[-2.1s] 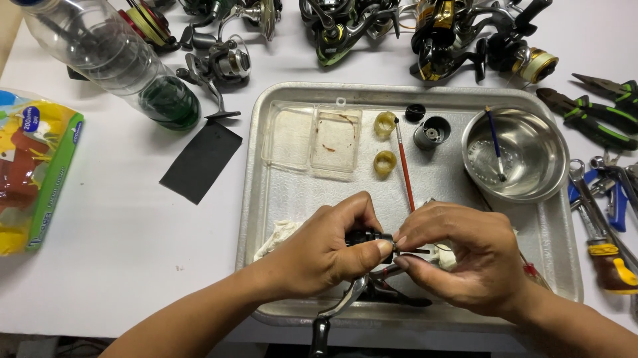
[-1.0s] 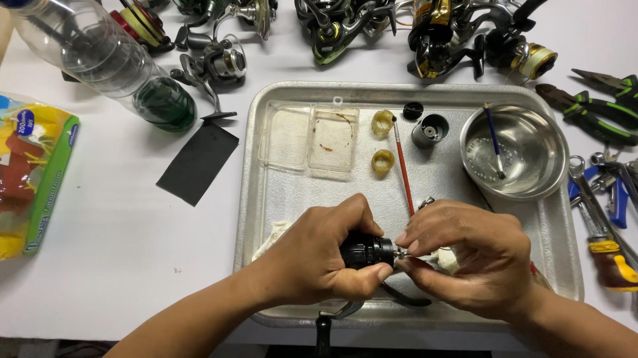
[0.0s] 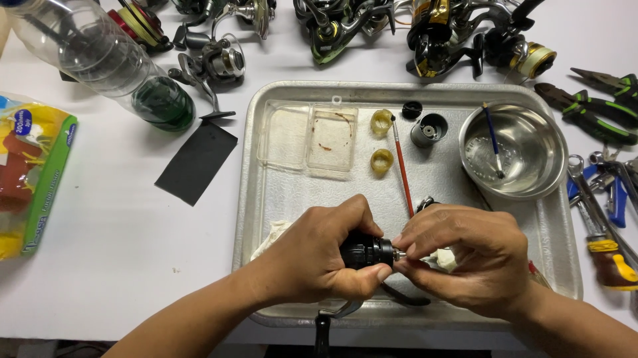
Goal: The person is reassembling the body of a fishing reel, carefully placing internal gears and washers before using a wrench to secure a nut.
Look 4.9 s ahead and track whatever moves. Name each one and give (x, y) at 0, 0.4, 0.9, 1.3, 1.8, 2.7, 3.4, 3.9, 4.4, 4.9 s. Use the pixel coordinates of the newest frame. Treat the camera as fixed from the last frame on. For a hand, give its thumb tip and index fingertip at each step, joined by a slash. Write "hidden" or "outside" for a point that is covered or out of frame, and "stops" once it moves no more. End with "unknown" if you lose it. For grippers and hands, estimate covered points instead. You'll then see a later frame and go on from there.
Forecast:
right hand: (395, 266)/(409, 256) (394, 269)/(411, 262) (395, 265)/(408, 257) (393, 265)/(407, 254) (395, 267)/(407, 260) (393, 259)/(398, 249) (394, 258)/(394, 243) (395, 259)/(397, 244) (397, 263)/(404, 256) (393, 260)/(408, 246)

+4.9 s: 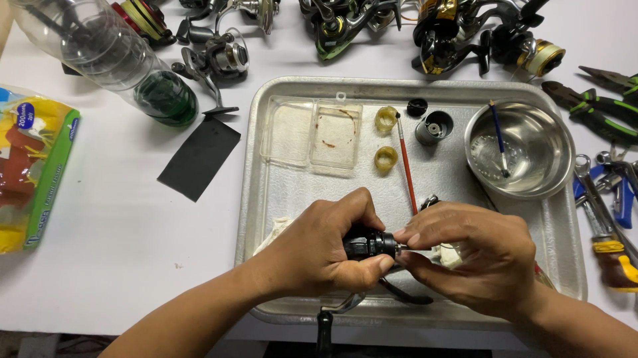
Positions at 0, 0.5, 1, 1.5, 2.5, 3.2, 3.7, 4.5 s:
left hand: (386, 265)/(370, 234) (387, 265)/(369, 236) (387, 266)/(371, 234) (384, 264)/(370, 234) (383, 264)/(370, 234) (383, 263)/(369, 232) (381, 258)/(367, 230) (382, 247)/(371, 223)
right hand: (397, 259)/(412, 245) (396, 258)/(413, 252) (400, 254)/(399, 241) (439, 248)/(399, 241) (401, 256)/(402, 240) (398, 253)/(401, 239) (397, 249)/(398, 235) (402, 247)/(401, 224)

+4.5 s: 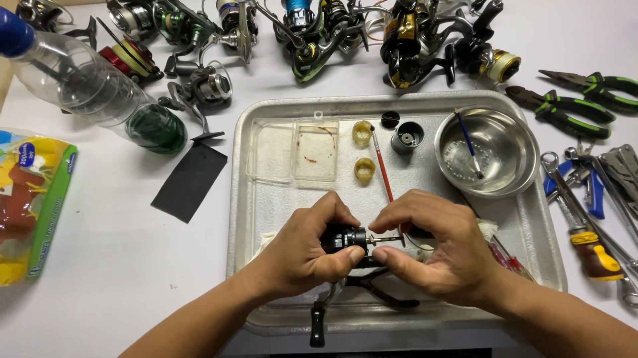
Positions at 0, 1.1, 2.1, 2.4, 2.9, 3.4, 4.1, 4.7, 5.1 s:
black fishing reel body with crank handle: (339, 240) (322, 222) (324, 201) (340, 211) (339, 222) (336, 228) (325, 244) (324, 239) (279, 199)
black reel rotor with wire bail: (421, 234) (418, 225) (438, 211) (441, 210) (377, 242) (361, 247) (350, 246) (343, 234) (269, 186)
left hand: (359, 252)/(349, 231) (332, 218)/(325, 213) (316, 189)/(333, 186) (332, 207)/(349, 197) (337, 218)/(359, 205) (332, 228)/(358, 203) (327, 218)/(349, 212) (334, 206)/(356, 201) (260, 157)/(303, 161)
right hand: (374, 251)/(373, 229) (410, 208)/(408, 203) (439, 240)/(430, 187) (444, 258)/(454, 173) (379, 268)/(371, 211) (357, 274)/(354, 219) (334, 266)/(331, 212) (340, 262)/(332, 193) (360, 206)/(355, 204)

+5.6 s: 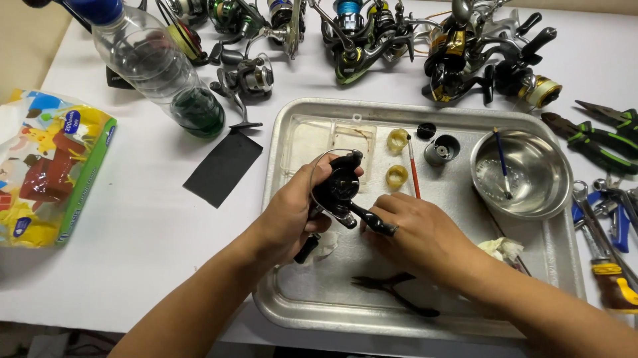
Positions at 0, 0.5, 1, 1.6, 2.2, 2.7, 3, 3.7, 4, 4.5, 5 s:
black fishing reel body with crank handle: (335, 202) (334, 203) (368, 238) (377, 265) (378, 268) (380, 271) (379, 272) stops
black reel rotor with wire bail: (339, 185) (335, 190) (374, 223) (394, 248) (396, 252) (401, 254) (399, 256) (402, 259) stops
small silver nut: hidden (436, 214) (450, 245) (425, 246) (421, 251) (411, 254) (406, 256) stops
left hand: (328, 162)/(356, 164) (327, 169)/(351, 174) (369, 194)/(385, 216) (386, 218)/(387, 243) (389, 221)/(393, 243) (394, 227)/(393, 248) (397, 228)/(397, 248) (398, 230)/(399, 247) (396, 228)/(397, 249) (400, 234)/(403, 250) (400, 234)/(403, 250)
right hand: (368, 230)/(375, 226) (438, 221)/(450, 220) (464, 256)/(458, 250) (423, 257)/(431, 244) (412, 263)/(427, 250) (403, 265)/(404, 243) (412, 256)/(410, 242) (404, 257)/(411, 247) (402, 261)/(411, 246) (406, 261)/(412, 252) (404, 258)/(417, 252)

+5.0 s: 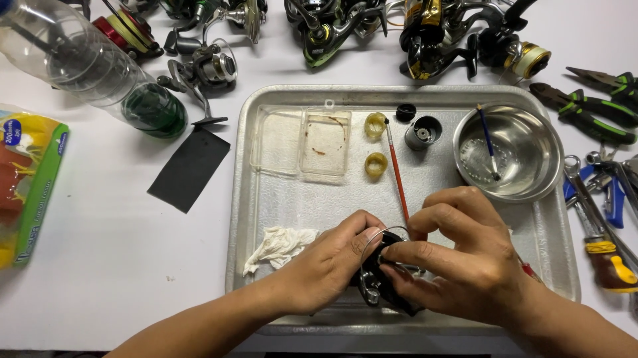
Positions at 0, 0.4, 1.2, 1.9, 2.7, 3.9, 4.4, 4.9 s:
black fishing reel body with crank handle: (359, 278) (358, 277) (358, 277) (362, 267) (362, 257) (361, 260) (362, 262) (364, 268)
black reel rotor with wire bail: (381, 262) (380, 259) (380, 259) (391, 258) (389, 248) (391, 252) (391, 255) (396, 263)
small silver nut: (383, 259) (383, 257) (382, 257) (395, 252) hidden hidden hidden hidden
left hand: (376, 232)/(383, 247) (376, 230)/(381, 244) (377, 231)/(382, 245) (382, 241)/(394, 231) (386, 253)/(388, 234) (386, 261)/(388, 232) (387, 264)/(392, 234) (389, 272)/(395, 242)
right hand: (380, 260)/(394, 252) (382, 258)/(398, 253) (382, 261)/(393, 253) (394, 257)/(409, 242) (400, 250)/(403, 246) (401, 254)/(410, 247) (399, 258)/(414, 246) (408, 260)/(416, 250)

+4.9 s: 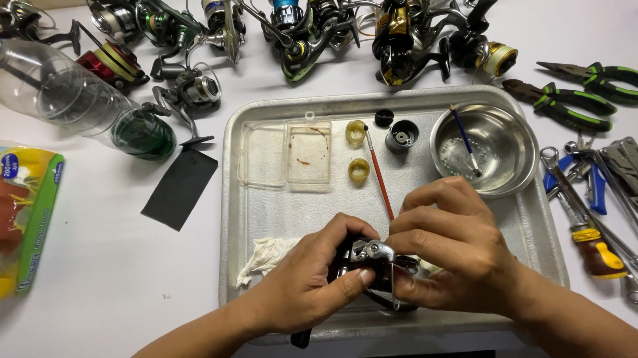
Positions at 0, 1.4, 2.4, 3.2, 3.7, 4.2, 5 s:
black reel rotor with wire bail: (375, 264) (370, 255) (368, 254) (369, 256) (370, 256) (370, 255) (371, 249)
left hand: (368, 273)/(374, 243) (366, 264)/(370, 237) (363, 263)/(367, 236) (364, 266)/(368, 238) (366, 264)/(371, 240) (366, 263)/(371, 239) (367, 257)/(370, 236)

